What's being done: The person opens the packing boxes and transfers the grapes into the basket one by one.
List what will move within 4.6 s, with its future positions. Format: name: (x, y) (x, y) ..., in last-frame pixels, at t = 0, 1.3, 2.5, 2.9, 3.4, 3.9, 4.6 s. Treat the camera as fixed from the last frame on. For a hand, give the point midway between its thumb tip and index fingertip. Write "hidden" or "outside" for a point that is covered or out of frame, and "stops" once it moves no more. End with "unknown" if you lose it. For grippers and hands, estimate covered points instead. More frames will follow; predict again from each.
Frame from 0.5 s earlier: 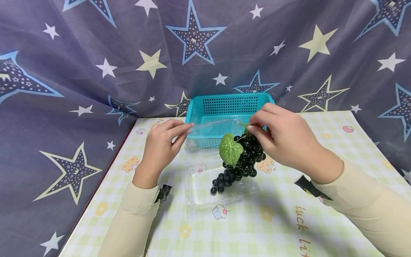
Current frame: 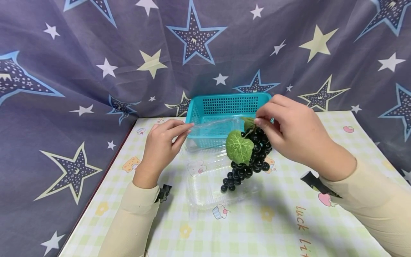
bunch of black grapes with green leaves: (247, 154) (264, 144) (266, 139) (266, 138) (271, 131) (275, 128) (282, 116)
right hand: (251, 121) (272, 106) (273, 99) (274, 97) (283, 89) (287, 83) (293, 69)

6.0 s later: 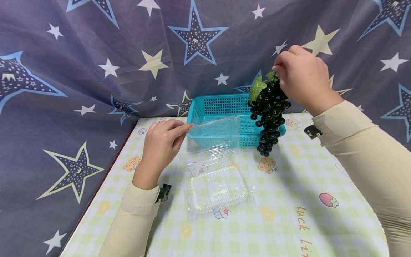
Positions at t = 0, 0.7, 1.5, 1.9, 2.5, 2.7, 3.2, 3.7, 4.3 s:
bunch of black grapes with green leaves: (269, 112) (264, 105) (254, 114) (249, 121) (242, 122) (240, 122) (239, 120) (240, 118) (252, 118)
right hand: (269, 67) (262, 54) (248, 84) (242, 95) (241, 103) (241, 104) (250, 111) (255, 113) (265, 117)

